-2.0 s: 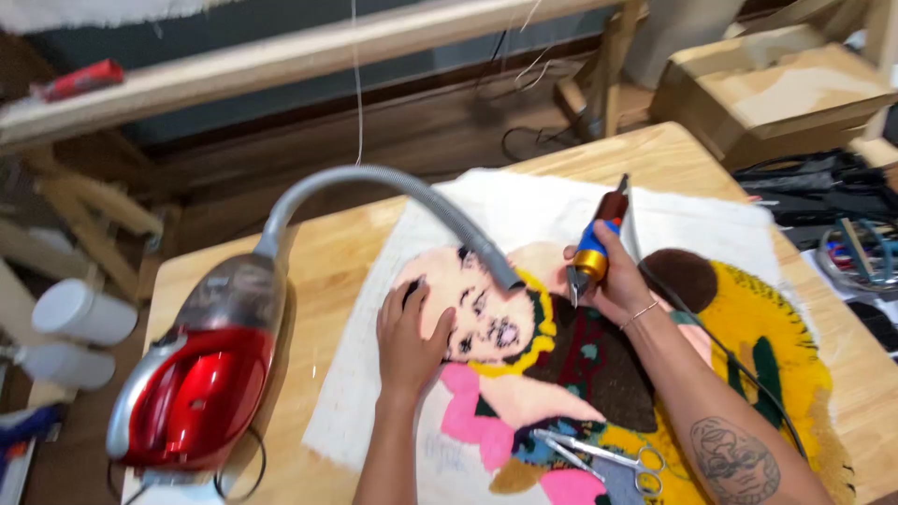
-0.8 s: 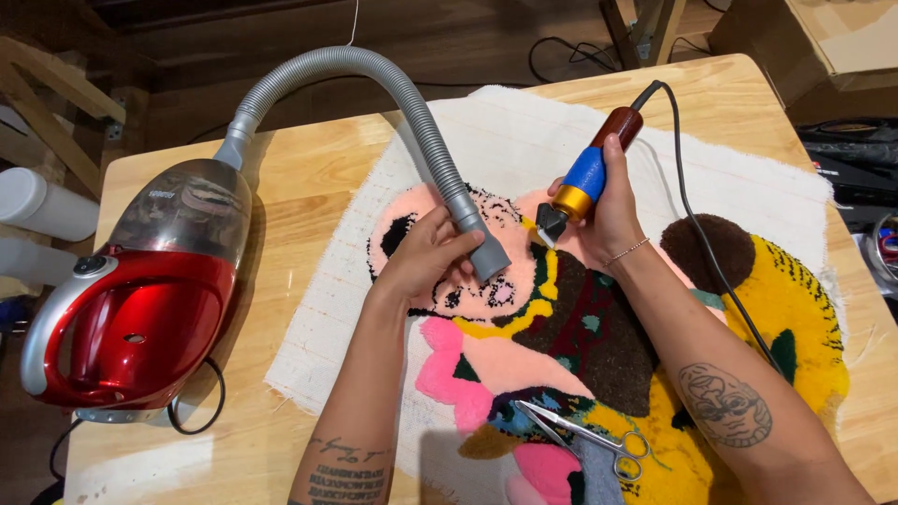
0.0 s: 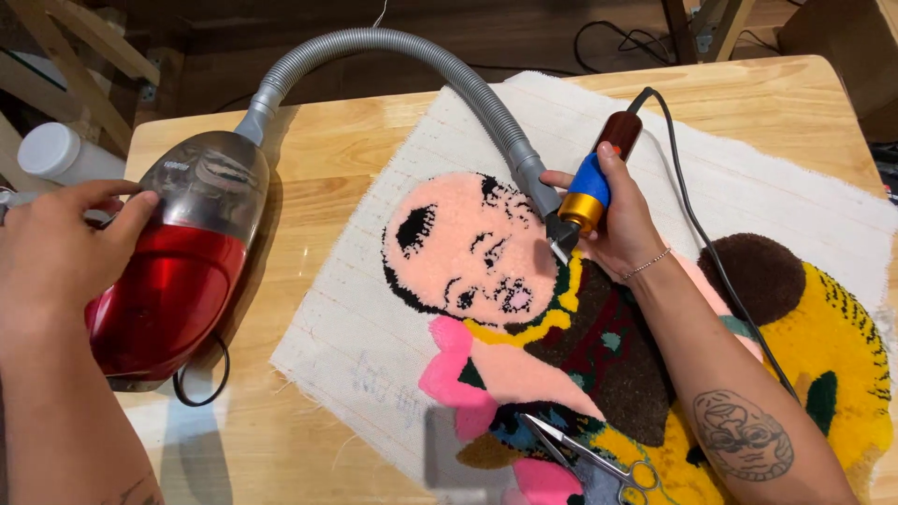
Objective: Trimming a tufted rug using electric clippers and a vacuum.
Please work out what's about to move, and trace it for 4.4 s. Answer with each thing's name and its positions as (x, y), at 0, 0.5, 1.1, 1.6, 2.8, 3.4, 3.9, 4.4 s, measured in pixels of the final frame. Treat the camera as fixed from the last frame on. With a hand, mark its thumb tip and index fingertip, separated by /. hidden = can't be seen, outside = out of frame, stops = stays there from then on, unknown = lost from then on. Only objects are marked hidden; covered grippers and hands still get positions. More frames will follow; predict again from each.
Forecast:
electric clippers with blue grip: (592, 181) (595, 171) (584, 176) (594, 178) (529, 162) (515, 175) (517, 171) (522, 180)
gray ribbed vacuum hose: (418, 49) (415, 48) (407, 56) (409, 30) (370, 120) (371, 135) stops
left hand: (146, 200)/(110, 182) (152, 255)/(81, 220) (370, 204)/(348, 179) (515, 165)/(496, 160) (462, 227)/(446, 213) stops
right hand: (609, 142)/(548, 181) (612, 132)/(579, 157) (603, 132)/(574, 153) (605, 140)/(570, 170) (507, 186)/(517, 133) (496, 206)/(504, 155) (497, 202)/(508, 146) (502, 212)/(511, 162)

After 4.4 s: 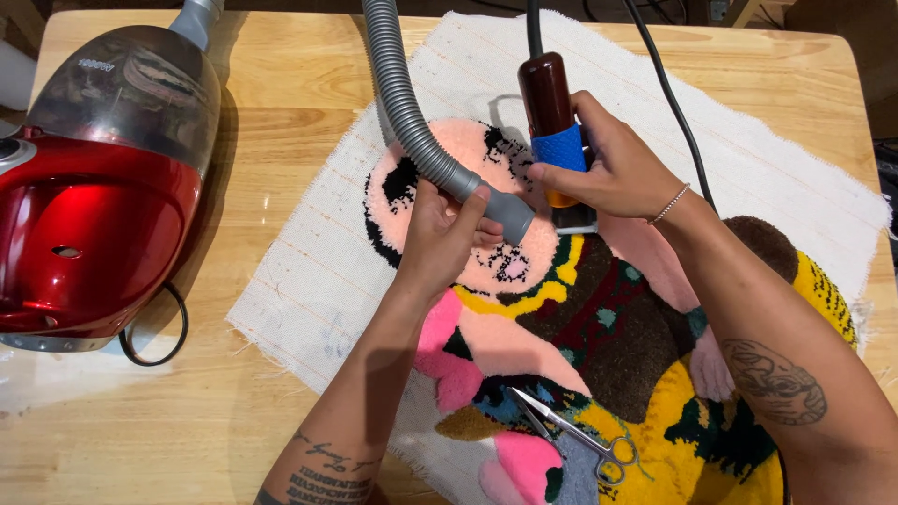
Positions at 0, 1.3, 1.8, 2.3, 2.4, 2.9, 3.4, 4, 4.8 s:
electric clippers with blue grip: (557, 144) (561, 161) (579, 158) (568, 178) (569, 178) (570, 187) (585, 196) (659, 199) (612, 212)
gray ribbed vacuum hose: (391, 77) (395, 93) (397, 98) (394, 102) (395, 103) (395, 108) (400, 113) (452, 121) (427, 131)
left hand: (483, 190)/(465, 170) (481, 191)/(465, 175) (481, 192)/(465, 176) (478, 191)/(463, 181) (478, 192)/(464, 180) (476, 192)/(464, 182) (478, 193)/(464, 184) (520, 219)/(502, 196) (478, 216)/(471, 200)
right hand: (532, 178)/(545, 124) (532, 183)/(561, 133) (545, 173)/(580, 134) (537, 191)/(574, 157) (537, 193)/(574, 161) (537, 197)/(574, 165) (553, 202)/(582, 179) (651, 191)/(650, 192) (578, 224)/(614, 192)

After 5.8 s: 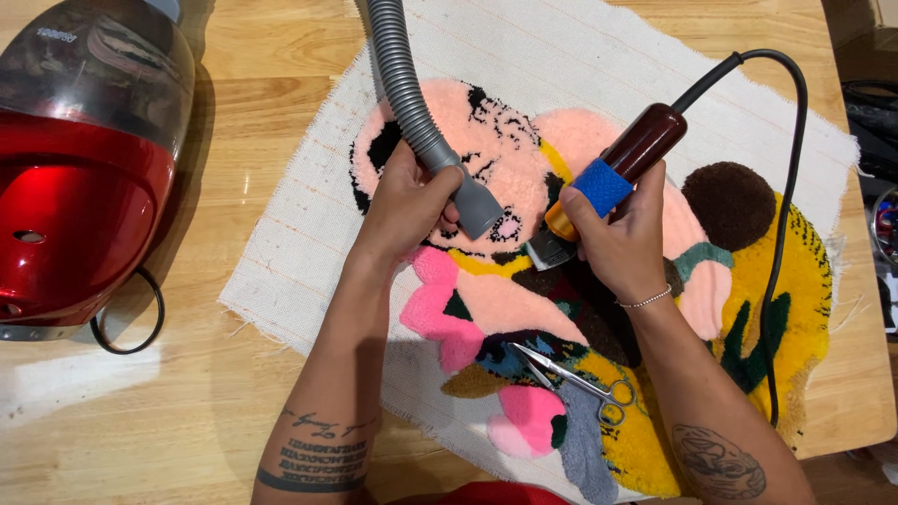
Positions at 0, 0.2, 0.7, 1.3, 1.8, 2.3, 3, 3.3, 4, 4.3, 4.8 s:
electric clippers with blue grip: (606, 184) (602, 188) (634, 184) (617, 195) (608, 202) (623, 203) (609, 218) (600, 222) (620, 218) (611, 218) (600, 220)
gray ribbed vacuum hose: (400, 81) (400, 82) (419, 87) (427, 91) (425, 96) stops
left hand: (459, 170)/(452, 153) (459, 170)/(452, 155) (472, 181)/(465, 162) (475, 185)/(465, 157) (473, 182)/(464, 160) (474, 181)/(464, 163) (475, 181)/(464, 166) stops
right hand: (567, 190)/(615, 157) (564, 194)/(614, 155) (593, 186)/(637, 160) (575, 196)/(626, 165) (570, 201)/(617, 174) (581, 201)/(629, 179) (568, 215)/(615, 198) (561, 218)/(605, 203) (577, 214)/(611, 206) (569, 213)/(603, 206) (558, 213)/(591, 205)

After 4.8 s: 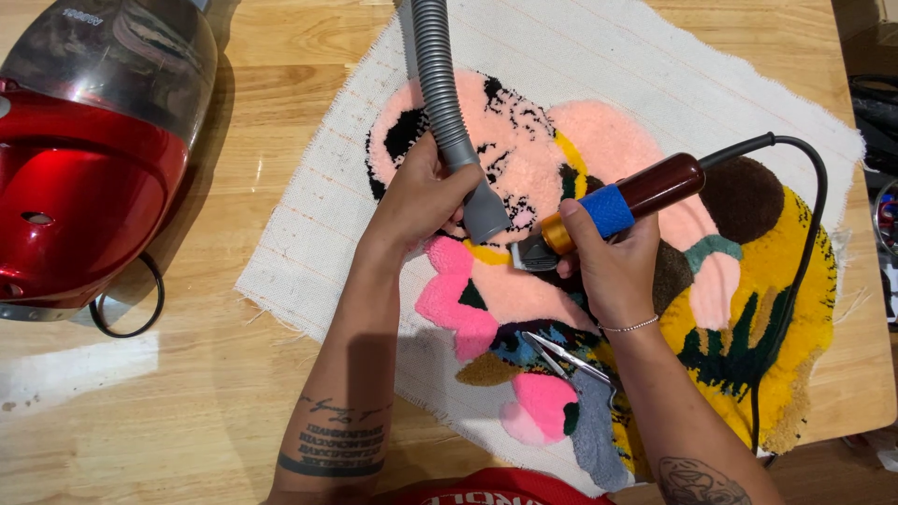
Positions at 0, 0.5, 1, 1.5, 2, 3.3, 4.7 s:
electric clippers with blue grip: (610, 210) (618, 212) (600, 215) (628, 213) (619, 214) (608, 211) (679, 199)
gray ribbed vacuum hose: (436, 81) (436, 82) (435, 84) (447, 87) (441, 84) (440, 85) (450, 66)
left hand: (480, 170)/(467, 158) (479, 170)/(469, 158) (477, 170)/(467, 158) (487, 177)/(477, 160) (483, 174)/(472, 156) (481, 176)/(472, 159) (504, 171)/(488, 148)
right hand: (567, 203)/(601, 195) (576, 205)/(611, 199) (559, 210)/(596, 196) (587, 204)/(618, 200) (578, 206)/(614, 203) (565, 202)/(600, 196) (708, 173)/(673, 183)

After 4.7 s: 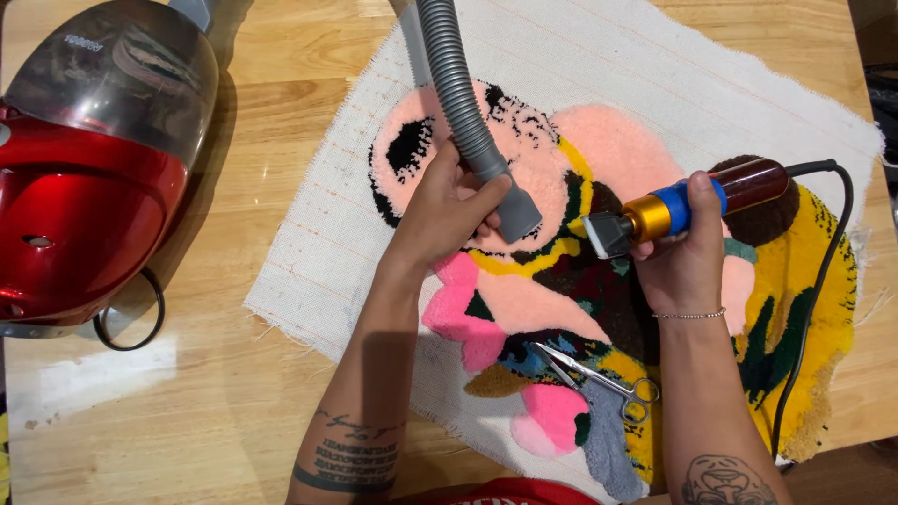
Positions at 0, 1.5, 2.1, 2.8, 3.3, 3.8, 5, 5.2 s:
electric clippers with blue grip: (682, 206) (746, 210) (738, 190) (664, 235) (655, 230) (654, 223) (656, 219) (658, 213)
gray ribbed vacuum hose: (452, 80) outside outside outside outside outside outside outside
colorful tufted rug on white backing: (578, 282) (620, 254) (625, 239) (604, 231) stops
left hand: (506, 182)/(491, 158) (531, 152)/(505, 121) (520, 154)/(497, 131) (537, 133)/(513, 122) stops
right hand: (711, 180)/(676, 190) (765, 185)/(748, 199) (748, 170)/(739, 169) (624, 223)/(688, 217) (614, 222)/(681, 214) (611, 218)/(681, 203) (615, 215)/(680, 196) (616, 213)/(681, 192)

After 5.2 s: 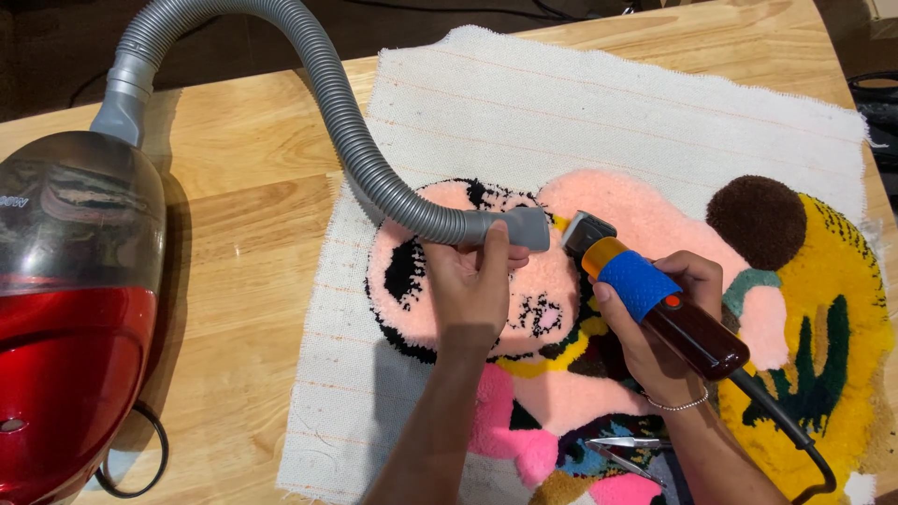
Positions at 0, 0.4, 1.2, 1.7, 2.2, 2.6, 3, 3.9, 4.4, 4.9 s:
electric clippers with blue grip: (644, 288) (640, 282) (644, 283) (648, 274) (677, 276) (600, 262) (558, 241) (723, 186) (790, 173) (780, 181)
gray ribbed vacuum hose: (320, 59) (319, 59) (312, 56) (311, 55) (332, 36) (232, 168) (195, 177) (378, 50) (388, 43) (416, 59)
left hand: (499, 226)/(479, 220) (497, 225)/(478, 219) (492, 226)/(471, 219) (491, 225)/(468, 214) (516, 219)/(494, 210) (450, 304)/(388, 270) (399, 315)/(373, 303) (537, 212)/(535, 201) (582, 189)/(551, 174) (613, 198)/(577, 172)
right hand: (601, 290)/(662, 264) (596, 284)/(656, 256) (604, 285)/(664, 256) (606, 278)/(664, 249) (633, 277)/(694, 250) (585, 270)/(608, 244) (577, 226)/(546, 229) (743, 177)/(664, 174) (815, 150)/(778, 157) (773, 163)/(769, 156)

